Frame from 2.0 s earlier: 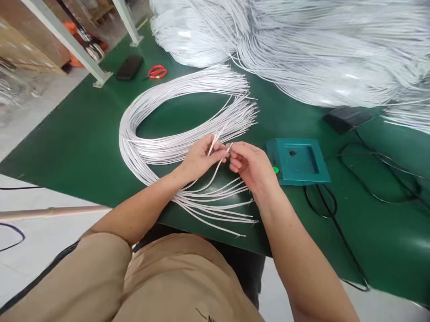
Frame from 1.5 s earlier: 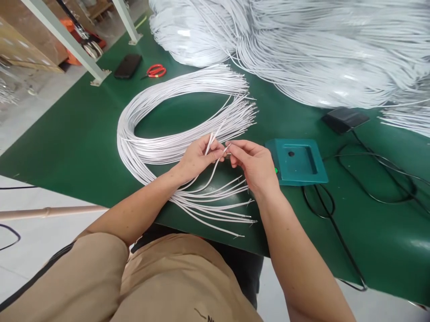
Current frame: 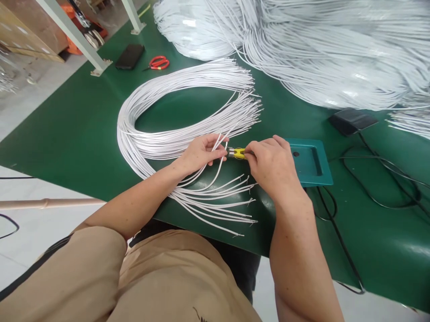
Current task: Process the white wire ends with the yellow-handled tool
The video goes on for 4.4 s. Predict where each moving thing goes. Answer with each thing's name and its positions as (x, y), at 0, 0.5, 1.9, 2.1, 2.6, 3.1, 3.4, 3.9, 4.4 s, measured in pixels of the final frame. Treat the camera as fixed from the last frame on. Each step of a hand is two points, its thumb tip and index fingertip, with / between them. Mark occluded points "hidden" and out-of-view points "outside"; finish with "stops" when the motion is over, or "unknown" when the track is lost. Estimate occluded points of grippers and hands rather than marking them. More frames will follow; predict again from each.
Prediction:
left hand: (229, 153)/(229, 141) (230, 158)/(231, 148) (233, 155)/(224, 151) (234, 154)/(219, 150) (234, 149)/(214, 147) (232, 152)/(236, 143) (231, 152)/(236, 143) (231, 152)/(231, 142) (228, 156)/(230, 144)
right hand: (252, 152)/(247, 156) (257, 153)/(247, 157) (235, 142)/(240, 150) (233, 142)/(232, 149) (233, 142)/(230, 140) (233, 146)/(234, 147) (239, 143)/(237, 147) (236, 146)/(233, 151) (258, 154)/(248, 158)

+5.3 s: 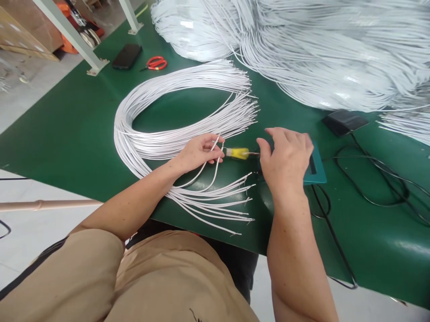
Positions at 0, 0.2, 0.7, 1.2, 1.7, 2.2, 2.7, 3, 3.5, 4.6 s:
right hand: (262, 138)/(262, 132) (249, 141)/(240, 144) (235, 142)/(231, 147) (233, 147)/(229, 151) (230, 146)/(227, 148) (247, 153)/(244, 156) (253, 148)/(245, 155) (257, 144)/(256, 142) (223, 156)/(220, 156) (230, 142)/(228, 146)

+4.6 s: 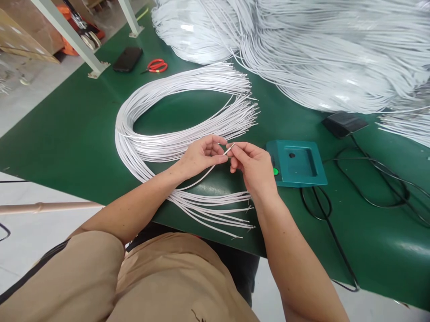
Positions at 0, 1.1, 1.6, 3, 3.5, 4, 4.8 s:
left hand: (229, 159)/(227, 146) (223, 152)/(223, 151) (227, 156)/(232, 143) (228, 159)/(232, 146) (228, 159)/(237, 150) (226, 158)/(233, 146) (224, 162)/(225, 149)
right hand: (231, 145)/(229, 149) (234, 143)/(232, 151) (233, 149)/(228, 156) (247, 147)/(235, 141) (238, 151)/(233, 155) (234, 149)/(231, 149) (256, 155)/(246, 160)

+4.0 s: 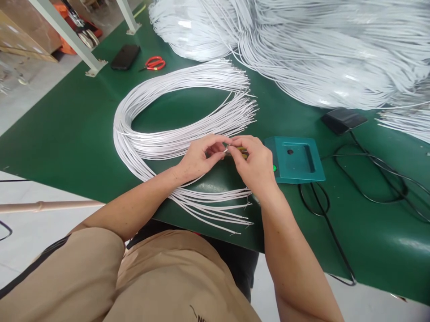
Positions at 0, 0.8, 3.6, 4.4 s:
small bunch of white wires: (169, 192) (169, 193) (135, 207) (140, 211)
left hand: (224, 155)/(231, 143) (223, 159)/(224, 147) (142, 223)/(143, 219) (168, 244)/(182, 240)
right hand: (232, 146)/(229, 146) (254, 151)/(244, 157) outside (248, 244)/(257, 237)

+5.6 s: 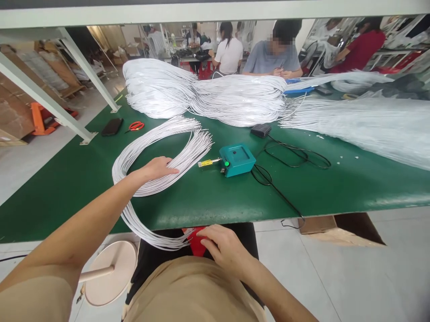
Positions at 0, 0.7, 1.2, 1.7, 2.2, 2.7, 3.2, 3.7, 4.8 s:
thick bunch of white wires: (153, 184) (163, 184) (173, 184) (173, 196) (168, 200) (170, 190) stops
right hand: (204, 238)/(195, 239) (198, 226)/(192, 226) (191, 167)/(188, 161) (187, 163)/(180, 159) (194, 166)/(193, 172) (195, 150)/(196, 155) (197, 148)/(200, 151) (193, 151)/(198, 154) (196, 152)/(198, 155)

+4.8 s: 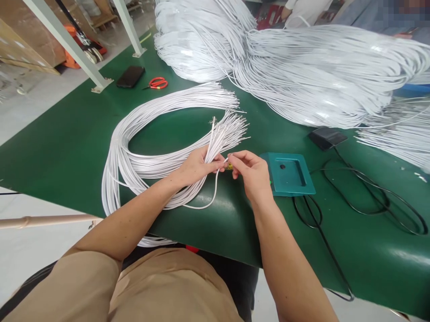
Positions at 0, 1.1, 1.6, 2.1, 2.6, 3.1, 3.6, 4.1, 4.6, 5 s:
yellow clip tool: (230, 165) (232, 165) (231, 166) (233, 167) (230, 166) (242, 157) (242, 157) (242, 157) (237, 156) (237, 158)
left hand: (228, 164)/(221, 161) (224, 167)/(227, 154) (223, 170)/(224, 159) (222, 173)/(224, 164) (222, 168)/(221, 159) (225, 177)/(225, 166) (226, 174)/(227, 160) (224, 170)/(226, 158) (225, 158)/(226, 148) (226, 159)/(228, 149)
right hand: (229, 156)/(230, 158) (233, 163)/(232, 162) (246, 165)/(241, 167) (254, 159)/(254, 154) (235, 167)/(236, 166) (236, 173)/(236, 176) (229, 160)/(225, 169) (231, 163)/(227, 167) (248, 157)/(244, 158) (253, 159)/(244, 161)

